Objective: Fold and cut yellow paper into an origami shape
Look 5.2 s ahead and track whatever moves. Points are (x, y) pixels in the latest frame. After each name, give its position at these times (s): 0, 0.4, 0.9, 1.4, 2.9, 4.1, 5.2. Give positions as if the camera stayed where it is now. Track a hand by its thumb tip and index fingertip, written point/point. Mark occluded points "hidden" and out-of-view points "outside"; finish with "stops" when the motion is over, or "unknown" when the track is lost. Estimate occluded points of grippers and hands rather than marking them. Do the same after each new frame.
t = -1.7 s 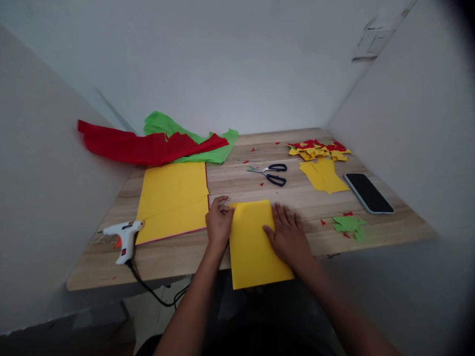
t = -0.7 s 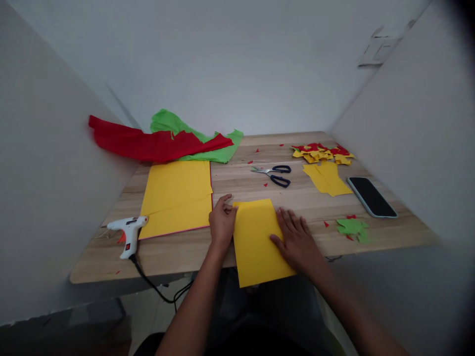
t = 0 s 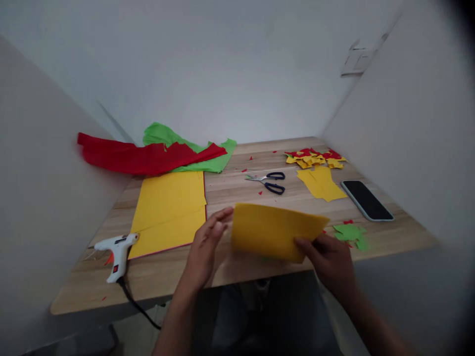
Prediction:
folded yellow paper sheet: (275, 232) (271, 259) (275, 252) (287, 259) (243, 207) (246, 223) (247, 228)
left hand: (227, 223)/(235, 212) (248, 226)/(251, 238) (247, 217)/(234, 201) (261, 228)/(240, 205) (233, 230)/(238, 232) (237, 273)/(244, 255) (233, 234)/(235, 219)
right hand: (294, 240)/(291, 245) (295, 235)/(287, 235) (297, 239)/(294, 249) (309, 233)/(306, 239) (301, 233)/(309, 213) (278, 252)/(268, 240) (234, 222)/(230, 208)

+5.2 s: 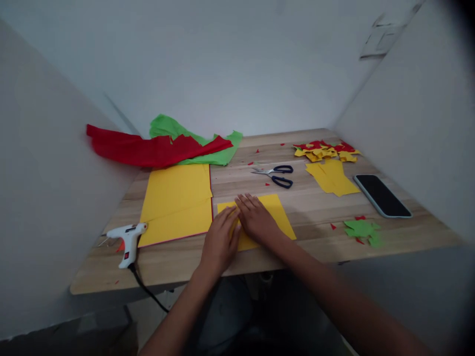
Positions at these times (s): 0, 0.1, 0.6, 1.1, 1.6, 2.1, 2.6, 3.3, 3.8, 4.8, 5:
folded yellow paper sheet: (252, 221) (252, 221) (250, 223) (248, 224) (250, 230) (253, 236) stops
left hand: (238, 227)/(241, 212) (241, 219)/(240, 203) (237, 222)/(230, 205) (244, 215)/(249, 202) (245, 204)/(248, 200) (250, 200)/(248, 201) (249, 204)/(250, 204) (250, 204)/(252, 205) stops
right hand: (240, 215)/(235, 201) (241, 214)/(236, 200) (264, 212)/(265, 195) (254, 215)/(251, 202) (258, 207)/(262, 205) (257, 208)/(260, 209) (257, 205)/(261, 208) (263, 202)/(262, 207) (256, 204)/(258, 208) (265, 201)/(264, 204) (258, 205)/(258, 207)

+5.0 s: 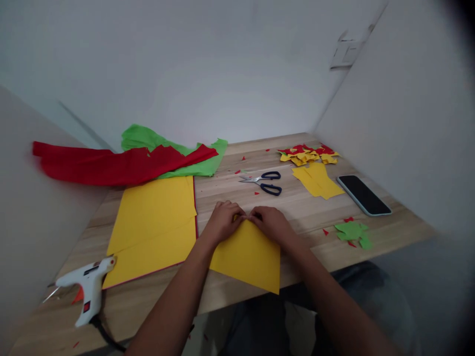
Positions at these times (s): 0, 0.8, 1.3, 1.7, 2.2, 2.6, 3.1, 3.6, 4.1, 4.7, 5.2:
folded yellow paper sheet: (248, 249) (248, 232) (238, 230) stops
left hand: (244, 216)/(244, 218) (243, 214)/(246, 210) (248, 221)/(251, 206) (248, 211)/(253, 198) (254, 210)/(254, 194) (252, 205)/(253, 193) (257, 227)/(260, 205) (257, 237)/(256, 202) (257, 235)/(256, 201) (255, 233)/(257, 202) (255, 229)/(257, 207)
right hand: (249, 217)/(249, 220) (266, 213)/(267, 218) (262, 217)/(249, 207) (264, 219)/(253, 208) (276, 240)/(259, 224) (290, 267)/(271, 258) (263, 208)/(260, 207) (259, 214)/(263, 212) (260, 204)/(261, 204) (263, 212)/(266, 212) (265, 199)/(263, 198)

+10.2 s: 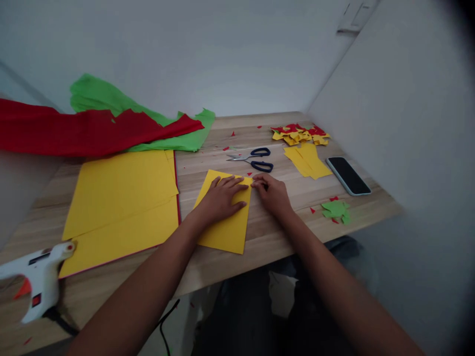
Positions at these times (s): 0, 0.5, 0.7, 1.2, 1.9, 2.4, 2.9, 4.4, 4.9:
folded yellow paper sheet: (223, 209) (224, 209) (223, 209) (223, 209) (238, 220) stops
right hand: (256, 185)/(252, 182) (255, 188)/(253, 184) (255, 189)/(252, 184) (255, 191)/(250, 188) (246, 186)/(253, 191) (249, 188)/(256, 193) (253, 195)/(260, 199) (255, 193)/(259, 198) (249, 188)/(254, 192)

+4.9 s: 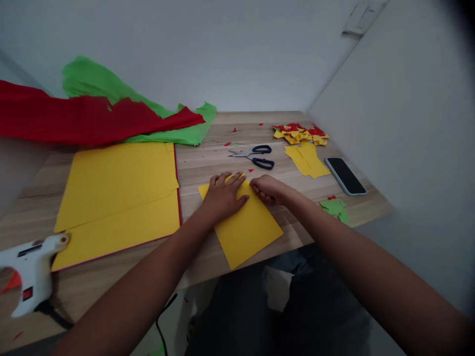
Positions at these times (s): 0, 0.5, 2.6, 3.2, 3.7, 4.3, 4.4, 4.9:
folded yellow paper sheet: (239, 216) (238, 216) (237, 215) (237, 215) (243, 232) (314, 320) (317, 332) (306, 260)
left hand: (247, 196)/(247, 178) (247, 196)/(247, 178) (252, 202)/(250, 184) (252, 201)/(250, 183) (243, 178)/(244, 178) (303, 268)/(296, 281) (302, 278)/(295, 293) (259, 259)/(268, 261)

